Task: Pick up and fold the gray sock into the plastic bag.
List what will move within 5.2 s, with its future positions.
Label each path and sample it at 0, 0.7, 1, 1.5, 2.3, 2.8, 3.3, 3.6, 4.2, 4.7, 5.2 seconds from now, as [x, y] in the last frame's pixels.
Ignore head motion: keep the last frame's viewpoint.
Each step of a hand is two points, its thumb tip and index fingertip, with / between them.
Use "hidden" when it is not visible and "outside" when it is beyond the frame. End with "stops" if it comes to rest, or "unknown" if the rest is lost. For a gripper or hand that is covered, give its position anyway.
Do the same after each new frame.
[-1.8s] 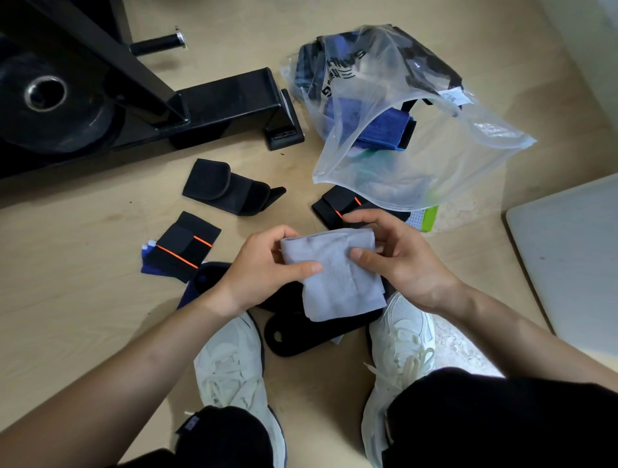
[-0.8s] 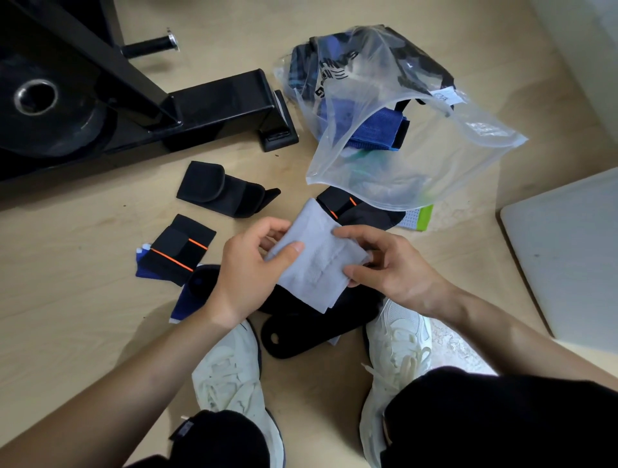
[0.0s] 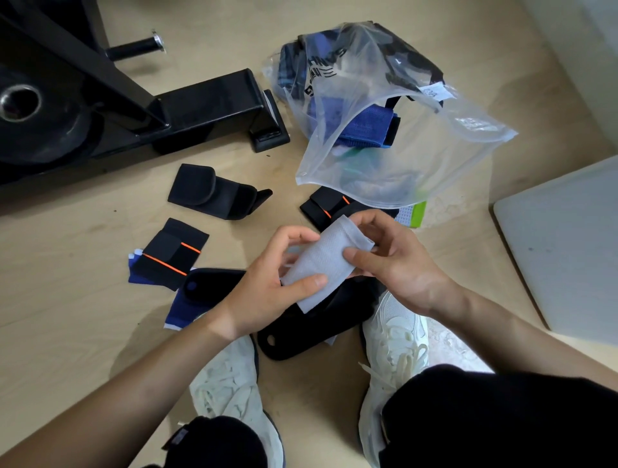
gray sock: [326, 262] [376, 226] [414, 181] [361, 67] [347, 102] stops
gray sock: hidden [301, 260] [301, 260] [301, 260] [301, 260] [295, 263] [281, 256] [274, 241] [314, 267] [333, 260] [314, 250]
clear plastic zip bag: [383, 118] [383, 118] [383, 118] [386, 86] [380, 96] stops
black fabric protective sleeve: hidden [369, 253] [369, 253] [369, 253] [369, 253] [370, 260] [369, 263] [361, 302] stops
left hand: [326, 278]/[319, 240] [338, 217]/[349, 190] [341, 150]/[359, 97] [344, 96]/outside [329, 145]/[334, 66] [290, 267]/[282, 250] [268, 238]/[263, 239] [260, 218]/[260, 216] [282, 270]/[287, 218] [273, 281]/[259, 277] [278, 236]/[274, 236]
right hand: [345, 253]/[345, 231] [376, 241]/[371, 198] [420, 195]/[409, 167] [382, 122]/[363, 94] [378, 182]/[363, 173] [326, 294]/[321, 267] [330, 299]/[330, 271] [321, 273]/[325, 232] [336, 256]/[339, 252] [370, 226]/[373, 222] [346, 232]/[340, 234]

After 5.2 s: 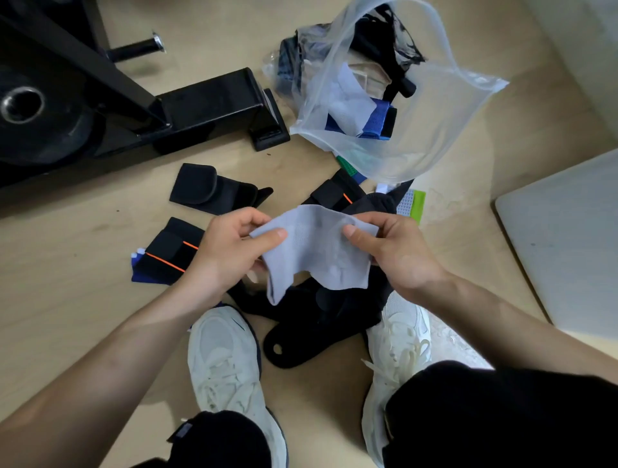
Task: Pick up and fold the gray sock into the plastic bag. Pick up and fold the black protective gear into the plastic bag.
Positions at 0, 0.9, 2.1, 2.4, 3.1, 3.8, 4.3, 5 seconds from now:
gray sock: [315, 246] [325, 271] [313, 264] [328, 260] [344, 241] [378, 104] [338, 108] [348, 126]
black fabric protective sleeve: [357, 299] [357, 299] [357, 299] [357, 299] [357, 299] [357, 299] [357, 299] [354, 271]
left hand: [279, 232]/[275, 233] [306, 249]/[302, 208] [296, 233]/[294, 238] [312, 256]/[309, 237] [332, 257]/[334, 235] [322, 133]/[325, 89] [327, 127]/[332, 60] [345, 319]/[338, 283]
right hand: [347, 227]/[341, 230] [334, 258]/[323, 233] [341, 275]/[323, 247] [336, 267]/[333, 239] [367, 234]/[372, 192] [392, 126]/[404, 97] [340, 123]/[350, 98] [369, 285]/[373, 270]

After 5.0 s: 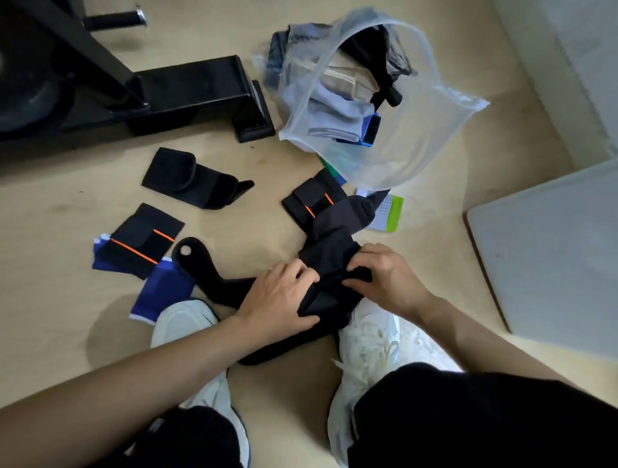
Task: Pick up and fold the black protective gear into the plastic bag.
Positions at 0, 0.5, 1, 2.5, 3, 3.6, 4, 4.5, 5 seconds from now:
black fabric protective sleeve: [330, 270] [317, 259] [318, 263] [270, 278] [239, 260] [199, 249] [228, 257] [273, 266] [285, 250]
black wrist strap with thumb hole: [237, 292] [253, 303] [242, 324] [231, 321] [216, 319] [214, 325] stops
black wrist strap with thumb hole: [346, 214] [346, 214] [346, 214] [288, 222] [274, 212] [319, 204] [307, 195] stops
left hand: [318, 318]/[314, 283] [270, 251]/[259, 250] [299, 276]/[292, 249] [281, 258]/[280, 261] [229, 229]/[244, 225] [169, 218]/[173, 230] [220, 227]/[227, 229] [225, 262]/[214, 257] [213, 221]/[217, 217]
right hand: [344, 286]/[349, 271] [361, 242]/[364, 249] [345, 249]/[346, 253] [308, 244]/[308, 225] [279, 260]/[272, 210] [360, 236]/[358, 231] [283, 250]/[283, 193] [332, 252]/[338, 245] [352, 236]/[374, 250]

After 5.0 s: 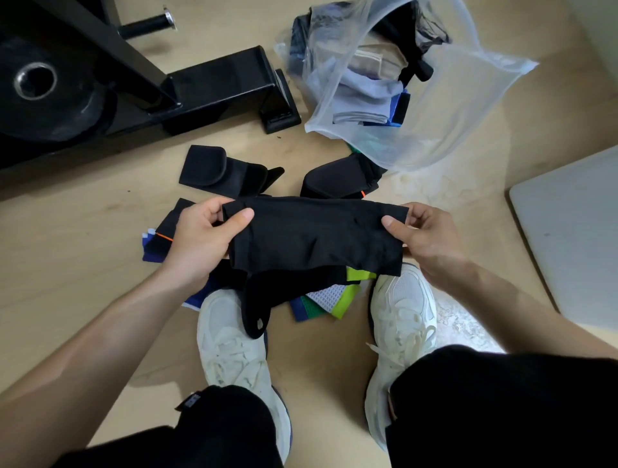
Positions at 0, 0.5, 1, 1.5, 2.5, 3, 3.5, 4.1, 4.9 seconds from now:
clear plastic zip bag: [399, 79] [399, 79] [399, 79] [399, 79] [399, 79] [399, 79] [399, 79] [399, 79] [399, 63]
black fabric protective sleeve: [317, 235] [337, 242] [340, 256] [344, 270] [336, 249] [347, 252] [361, 231] [422, 124] [368, 38]
left hand: [247, 212]/[250, 208] [315, 222]/[322, 212] [306, 218]/[321, 205] [322, 263]/[303, 262] [311, 246]/[308, 230] [341, 284]/[351, 255] [346, 259]/[358, 240] [345, 103]/[363, 49] [349, 76]/outside
right hand: [384, 221]/[407, 233] [363, 208]/[351, 225] [350, 246]/[347, 231] [364, 249]/[362, 244] [359, 266]/[354, 228] [368, 240]/[356, 228] [378, 237]/[388, 186] [439, 133]/[432, 94] [352, 102]/[364, 53]

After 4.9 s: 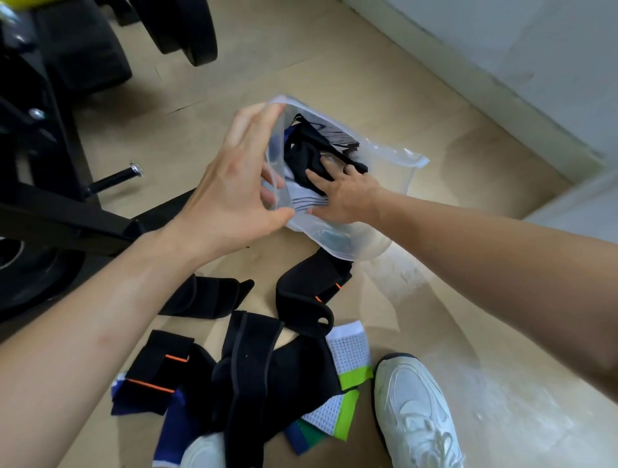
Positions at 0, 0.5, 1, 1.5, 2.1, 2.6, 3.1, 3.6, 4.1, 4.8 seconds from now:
clear plastic zip bag: [336, 178] [341, 183] [334, 191] stops
black fabric protective sleeve: [307, 159] [315, 184] stops
black fabric protective sleeve: [299, 376] [299, 376] [299, 376] [299, 376] [271, 362] [313, 369] [302, 349] [329, 337] [318, 341] [341, 344]
black wrist strap with thumb hole: [249, 376] [249, 376] [249, 376] [236, 391] [207, 345] [238, 334] [238, 334] [238, 334] [257, 420] [285, 376]
left hand: [290, 207]/[292, 110] [295, 236]/[294, 140] [285, 342]/[295, 297] [235, 372]/[238, 337] [198, 336]/[193, 294] [297, 370]/[291, 327] [269, 347]/[275, 341] [259, 367]/[267, 360] [264, 327]/[271, 326] [289, 362]/[284, 346]
right hand: [306, 209]/[308, 168] [313, 228]/[315, 199] [332, 336]/[328, 315] [334, 335]/[317, 303] [312, 379]/[308, 360] [308, 351]/[295, 351] [337, 329]/[331, 313] [388, 295]/[386, 285] [355, 323]/[351, 290] [339, 340]/[335, 320]

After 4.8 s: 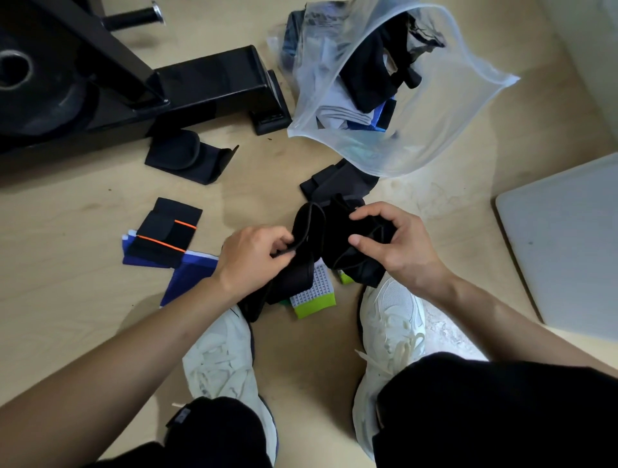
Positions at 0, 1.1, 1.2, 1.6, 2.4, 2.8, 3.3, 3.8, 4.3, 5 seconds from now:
black fabric protective sleeve: [355, 239] [361, 239] [353, 246] [328, 250] [323, 232] [331, 255] [321, 252] [326, 248] [337, 247] [343, 244]
black wrist strap with thumb hole: [295, 259] [246, 213] stops
left hand: [295, 252]/[293, 238] [320, 257]/[317, 221] [351, 281]/[339, 224] [299, 236]/[299, 234] [333, 256]/[341, 236] [318, 245]/[309, 219] [308, 216]/[294, 226] [319, 252]/[301, 226] [320, 258]/[323, 235] [337, 270]/[349, 230]
right hand: [351, 239]/[353, 220] [356, 242]/[365, 211] [345, 252]/[351, 214] [342, 248]/[347, 209] [338, 229]/[336, 205] [351, 245]/[347, 208] [344, 265]/[332, 230] [344, 264]/[339, 219] [338, 258]/[338, 214] [353, 238]/[352, 199]

